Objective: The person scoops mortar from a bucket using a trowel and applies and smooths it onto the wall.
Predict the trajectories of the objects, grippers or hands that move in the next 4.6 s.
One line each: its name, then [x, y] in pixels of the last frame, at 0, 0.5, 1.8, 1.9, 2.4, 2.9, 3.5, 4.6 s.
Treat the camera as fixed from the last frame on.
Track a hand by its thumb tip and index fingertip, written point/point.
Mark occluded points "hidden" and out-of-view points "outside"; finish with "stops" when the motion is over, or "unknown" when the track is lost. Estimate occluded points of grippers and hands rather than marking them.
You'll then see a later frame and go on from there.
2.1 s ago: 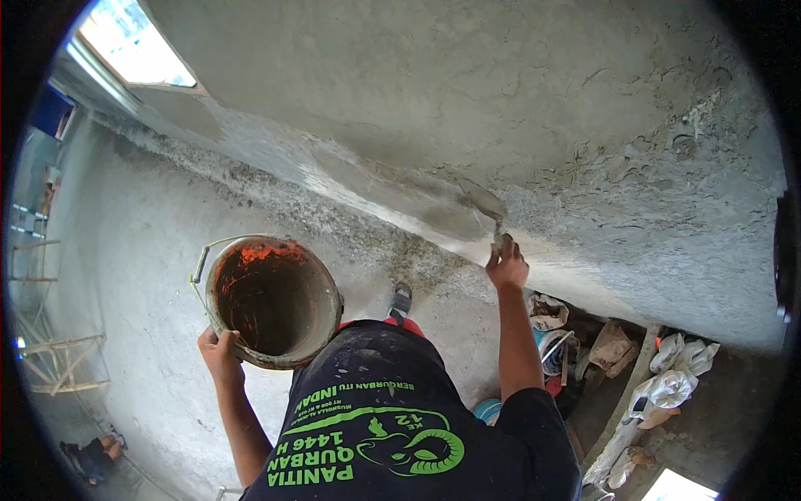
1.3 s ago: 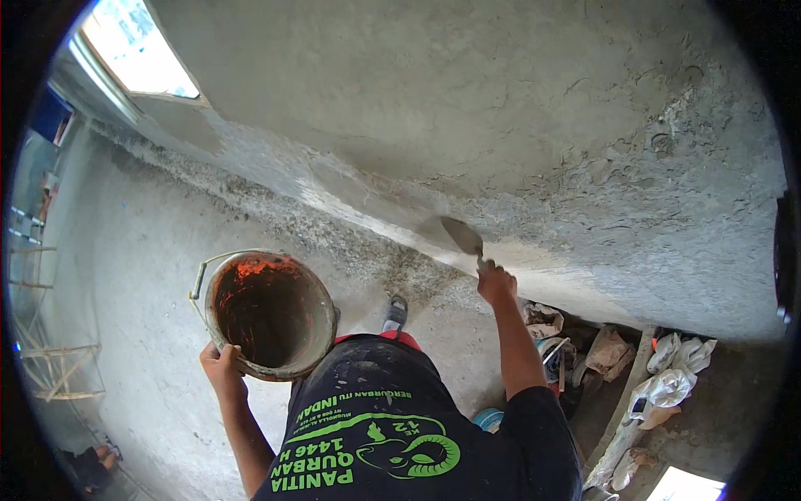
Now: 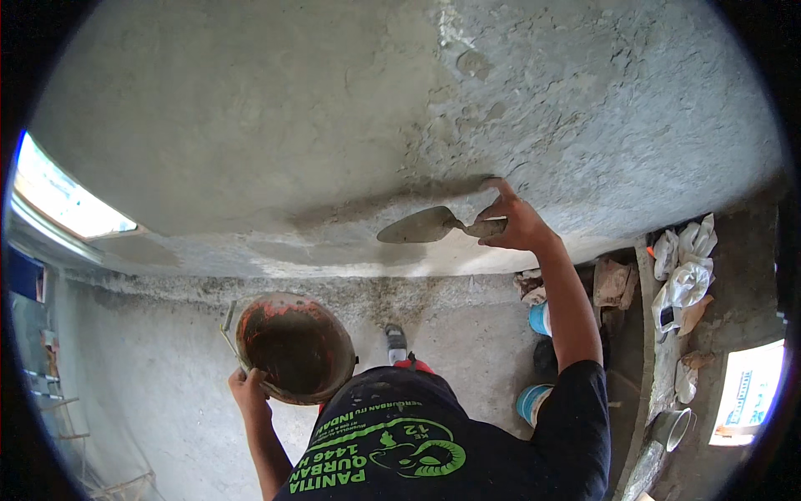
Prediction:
mortar-stained orange bucket: [294, 348] [303, 344] [251, 354] [250, 355] [247, 362] [251, 351] [269, 356] [282, 340]
pointed masonry trowel: [432, 227] [440, 218] [289, 336] [279, 329] [303, 344] [301, 343] [453, 207] [509, 200]
left hand: [260, 373]/[261, 373] [269, 372]/[271, 373] [239, 388]/[242, 386] [240, 386]/[243, 386] [240, 384]/[241, 391] [239, 383]/[240, 385] [236, 376]/[238, 382] [249, 360]/[250, 364]
right hand: [488, 241]/[483, 221] [483, 247]/[484, 228] [339, 333]/[335, 314] [320, 320]/[316, 305] [331, 326]/[342, 315] [336, 318]/[350, 329] [466, 272]/[463, 252] [500, 260]/[508, 252]

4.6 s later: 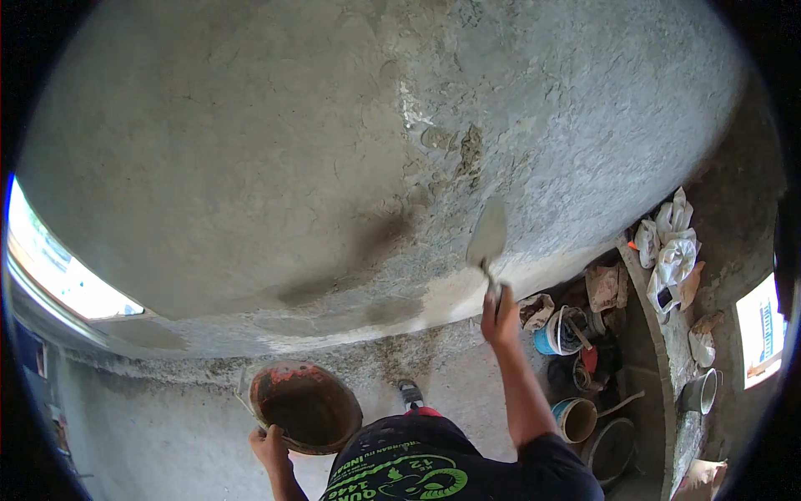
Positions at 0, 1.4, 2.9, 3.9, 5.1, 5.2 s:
mortar-stained orange bucket: [305, 407] [300, 412] [282, 426] [280, 416] [289, 423] [288, 422]
pointed masonry trowel: [487, 240] [461, 389] [313, 414] [349, 386] [387, 299] [388, 280]
left hand: [276, 429]/[278, 433] [275, 435]/[278, 439] [274, 459]/[269, 467] [263, 445]/[267, 451] [267, 454]/[273, 459] [268, 454]/[273, 459]
right hand: [490, 295]/[496, 287] [467, 408]/[470, 410] [334, 405]/[335, 396] [388, 389]/[386, 373] [421, 318]/[419, 311] [419, 311]/[416, 304]

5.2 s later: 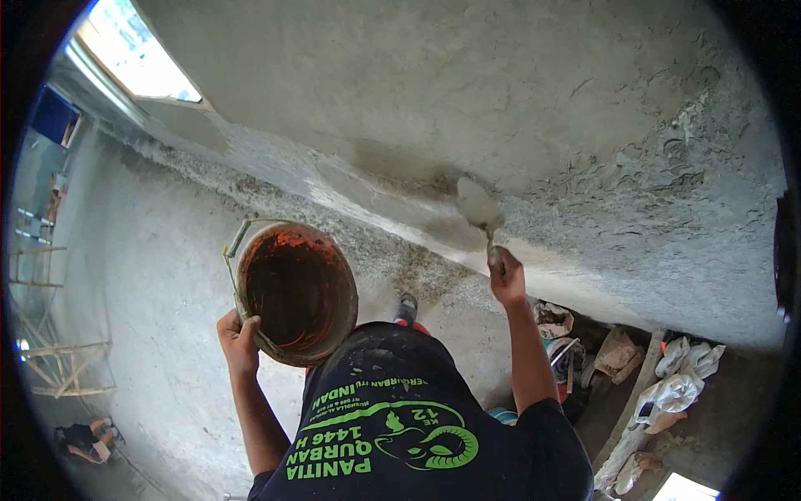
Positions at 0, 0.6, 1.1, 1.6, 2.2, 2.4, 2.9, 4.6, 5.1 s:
mortar-stained orange bucket: [297, 293] [294, 300] [282, 309] [289, 302] [286, 309] [278, 309] [280, 311] [288, 299] [290, 297]
pointed masonry trowel: [482, 209] [475, 199] [434, 255] [325, 309] [313, 336] [337, 311] [402, 276] [464, 205] [457, 263]
left hand: [255, 319]/[257, 326] [252, 322]/[252, 331] [255, 330]/[257, 331] [260, 337]/[263, 339] [262, 343]/[255, 351] [257, 343]/[254, 352] [245, 338]/[248, 335] [250, 328]/[252, 332] [261, 326]/[262, 329]
right hand: [490, 259]/[491, 250] [486, 246]/[492, 235] [462, 299]/[470, 285] [357, 308]/[363, 289] [352, 316]/[358, 316] [396, 305]/[392, 324] [438, 332]/[432, 311] [485, 252]/[491, 240] [478, 305]/[488, 289]

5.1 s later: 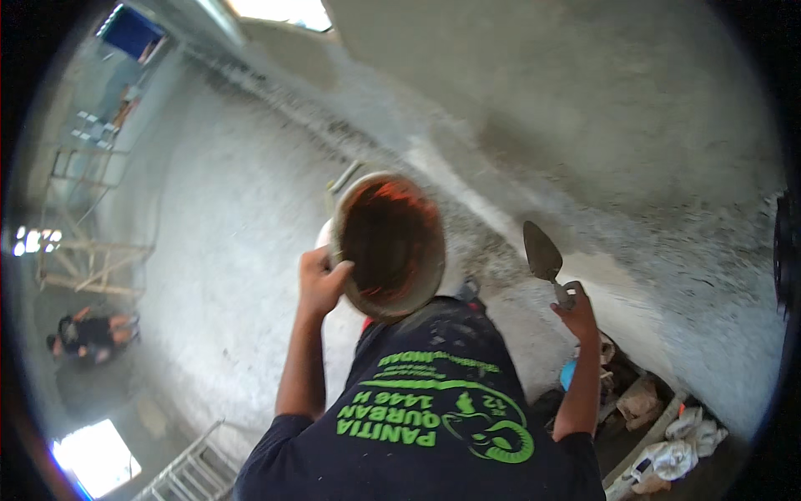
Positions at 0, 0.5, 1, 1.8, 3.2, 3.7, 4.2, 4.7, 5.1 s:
mortar-stained orange bucket: [387, 244] [396, 246] [399, 243] [380, 242] [375, 254] [372, 251] [378, 247] [362, 244] [354, 239]
pointed masonry trowel: [543, 257] [432, 266] [421, 265] [454, 262] [560, 203] [561, 195] [583, 206] [515, 258] [392, 265]
left hand: [347, 266]/[346, 269] [352, 275]/[344, 283] [356, 277]/[341, 281] [337, 270]/[331, 278] [326, 274]/[327, 276] [325, 272]/[328, 269] [329, 269]/[331, 270] [325, 266]/[323, 271] [311, 271]/[304, 276]
right hand: [552, 303]/[564, 291] [457, 270]/[465, 261] [434, 265]/[427, 260] [500, 287]/[483, 297] [565, 254]/[574, 246] [568, 246]/[573, 245] [594, 249]/[599, 250] [532, 312]/[541, 299] [406, 271]/[416, 265]

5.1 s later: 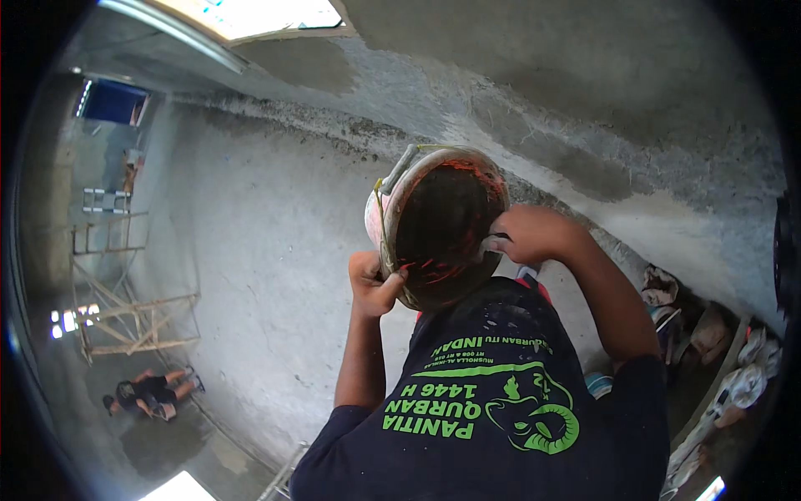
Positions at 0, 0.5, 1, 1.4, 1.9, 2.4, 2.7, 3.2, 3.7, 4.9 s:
mortar-stained orange bucket: [441, 227] [421, 237] [416, 238] [430, 231] [501, 219] [557, 226] [548, 235] [500, 263] [483, 258] [480, 230]
pointed masonry trowel: [482, 245] [451, 247] [437, 249] [474, 247] [543, 244] [594, 235] [608, 182] [600, 146] [602, 147] [507, 245]
left hand: [402, 270]/[395, 277] [375, 280]/[367, 279] [376, 276]/[361, 280] [389, 259]/[378, 262] [456, 241]/[447, 250] [520, 244]/[519, 247] [509, 258]/[510, 260] [464, 299]/[467, 303] [447, 294]/[451, 296] [451, 271]/[450, 278]
right hand: [499, 248]/[504, 240] [462, 248]/[468, 249] [456, 241]/[455, 258] [522, 272]/[502, 291] [578, 298]/[573, 276] [615, 282]/[619, 260] [624, 232]/[628, 216] [620, 193]/[626, 186] [617, 189]/[624, 186] [557, 241]/[554, 226]

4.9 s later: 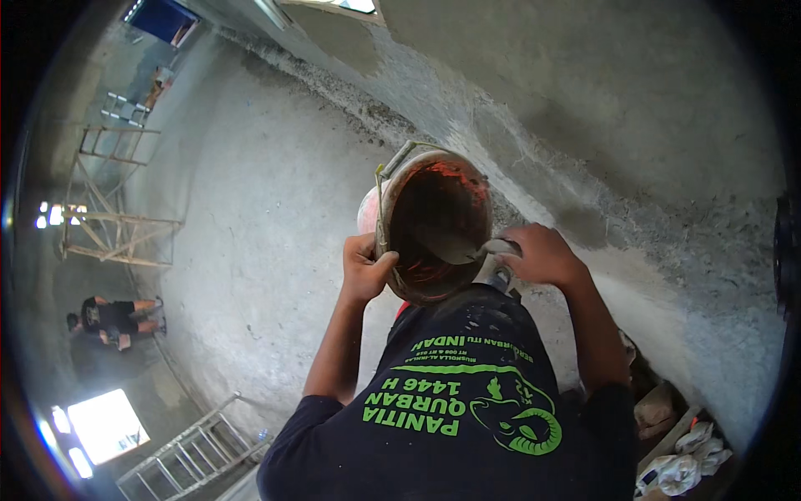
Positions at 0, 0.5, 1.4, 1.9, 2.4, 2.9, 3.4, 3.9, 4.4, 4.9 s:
mortar-stained orange bucket: [431, 225] [429, 228] [423, 226] [435, 227] [413, 241] [415, 237] [409, 236] [405, 236] [374, 232] [360, 237]
pointed masonry trowel: [456, 248] [446, 253] [514, 235] [584, 204] [585, 207] [584, 211] [598, 222] [598, 182] [597, 181] [539, 349]
left hand: [393, 254]/[391, 260] [384, 261]/[372, 264] [378, 249]/[372, 253] [384, 247]/[382, 248] [367, 264]/[367, 266] [368, 261]/[369, 260] [364, 265]/[368, 263] [364, 261]/[364, 264] [337, 253]/[338, 255] [326, 254]/[327, 256]
right hand: [504, 259]/[507, 245] [455, 253]/[459, 255] [537, 292]/[537, 278] [577, 251]/[591, 240] [589, 249]/[597, 241] [590, 245]/[596, 241] [600, 262]/[606, 259] [606, 226]/[615, 221] [602, 231]/[611, 224] [517, 364]/[523, 374]

